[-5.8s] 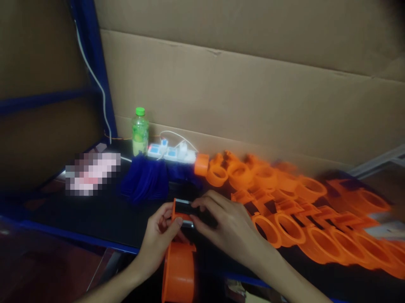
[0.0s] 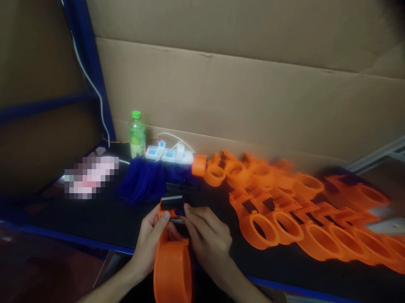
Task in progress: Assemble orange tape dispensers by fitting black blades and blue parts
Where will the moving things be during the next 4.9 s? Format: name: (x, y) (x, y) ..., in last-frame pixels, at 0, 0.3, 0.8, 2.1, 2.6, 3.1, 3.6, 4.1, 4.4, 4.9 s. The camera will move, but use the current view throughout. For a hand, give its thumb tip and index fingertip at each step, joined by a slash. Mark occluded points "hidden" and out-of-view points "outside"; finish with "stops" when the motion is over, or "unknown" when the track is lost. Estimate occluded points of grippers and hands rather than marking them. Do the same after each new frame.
orange tape dispenser body: (172, 258) (170, 261) (175, 262) (163, 258) (170, 251) (178, 239) (180, 248) (179, 250) (178, 250) (179, 253)
small blue end cap: (182, 209) (178, 214) (174, 215) (151, 232) (149, 217) (150, 212) (154, 217) (158, 219) (160, 218) (162, 221)
translucent blue flap: hidden hidden hidden (144, 172) (176, 170) (180, 207) (181, 220) (186, 225) (188, 225) (190, 229)
left hand: (172, 210)/(175, 213) (166, 208)/(172, 208) (162, 208)/(174, 200) (153, 216)/(174, 213) (154, 212)/(168, 201) (154, 204)/(162, 188) (159, 210)/(162, 193) (159, 212)/(160, 192) (158, 212)/(159, 193) (165, 218)/(162, 194)
right hand: (187, 217)/(180, 207) (185, 221)/(179, 208) (188, 231)/(177, 222) (148, 170)/(149, 165) (183, 168)/(186, 164) (187, 212)/(180, 204) (174, 228)/(179, 219) (174, 231)/(181, 218) (177, 229)/(181, 211) (180, 231)/(183, 215)

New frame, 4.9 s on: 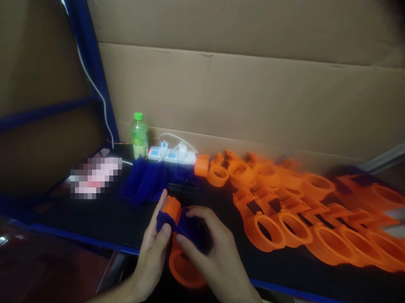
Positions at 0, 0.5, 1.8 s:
small blue end cap: (165, 221) (162, 259) (157, 247)
translucent blue flap: (192, 231) (197, 262) (186, 246)
left hand: (167, 219)/(164, 195) (176, 266)/(164, 202) (169, 249)/(158, 200)
right hand: (182, 233)/(185, 216) (198, 235)/(196, 229) (195, 242)/(186, 219)

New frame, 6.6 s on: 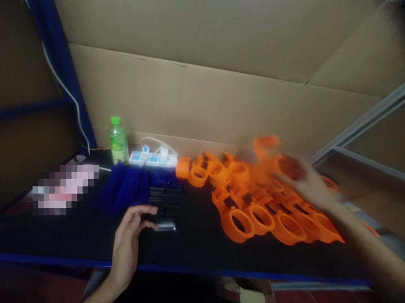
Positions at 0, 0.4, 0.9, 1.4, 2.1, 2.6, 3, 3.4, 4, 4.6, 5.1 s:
orange tape dispenser body: (280, 161) (192, 230) (147, 251) (141, 258) (141, 260) (143, 262) (147, 264) (148, 268) (157, 271) (159, 272) (161, 275)
serrated metal blade: hidden hidden hidden (161, 226) (172, 226) (190, 238) (189, 226) (185, 223) (187, 225) (187, 225) (184, 227)
left hand: (138, 213)/(149, 208) (147, 231)/(150, 202) (132, 213)/(145, 210) (132, 212)/(150, 212) (136, 213)/(153, 210) (143, 212)/(156, 215) (153, 218)/(162, 219) (157, 222)/(165, 220) (163, 229)/(168, 223) (164, 233)/(169, 219) (170, 237)/(173, 235)
right hand: (268, 171)/(277, 153) (206, 257)/(199, 207) (177, 241)/(167, 217) (174, 233)/(164, 223) (187, 229)/(178, 225) (200, 235)/(199, 240) (197, 224)/(202, 232) (192, 219)/(197, 228) (194, 221)/(199, 231) stops

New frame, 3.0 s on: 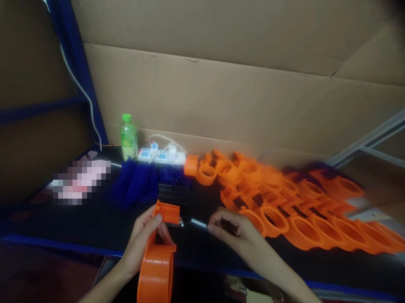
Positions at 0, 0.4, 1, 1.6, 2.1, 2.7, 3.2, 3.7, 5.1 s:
orange tape dispenser body: (157, 257) (159, 261) (167, 264) (169, 266) (171, 268) (168, 269) (167, 269) (166, 270) (162, 266)
serrated metal blade: (199, 224) (195, 220) (196, 223) (197, 223) (194, 224) (188, 223) (184, 221) (181, 221) (178, 216)
left hand: (163, 213)/(171, 215) (167, 218)/(175, 216) (173, 225)/(178, 220) (174, 228)/(179, 216) (180, 233)/(183, 231) (181, 233)/(181, 234) (181, 231)/(181, 234) (182, 231)/(183, 236) (173, 222)/(181, 217)
right hand: (208, 222)/(212, 230) (202, 217)/(207, 226) (204, 219)/(209, 229) (207, 222)/(213, 230) (205, 222)/(211, 229) (197, 223)/(202, 228) (192, 222)/(196, 226) (189, 225)/(195, 226) (170, 210)/(170, 203)

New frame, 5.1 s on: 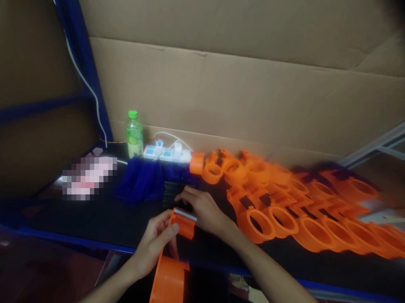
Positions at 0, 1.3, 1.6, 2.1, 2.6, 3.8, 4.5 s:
orange tape dispenser body: (170, 264) (180, 256) (180, 256) (177, 255) (177, 255) (175, 236) (167, 246)
serrated metal blade: (185, 215) (174, 202) (174, 203) (175, 201) (176, 202) (155, 193) (154, 195)
black plastic insert: (177, 203) (176, 209) (176, 209) (175, 207) (176, 208) (157, 198) (156, 200)
small blue end cap: hidden hidden hidden hidden (181, 170) (176, 198) (168, 199)
left hand: (180, 220)/(188, 216) (177, 212)/(177, 210) (176, 212)/(178, 209) (174, 211)/(177, 210) (174, 211)/(177, 208) (159, 200)/(162, 194) (155, 200)/(165, 210)
right hand: (177, 208)/(176, 202) (185, 211)/(181, 206) (182, 212)/(179, 205) (186, 176)/(183, 171) (180, 170)/(180, 169) (180, 192)/(176, 190) (174, 204)/(168, 198)

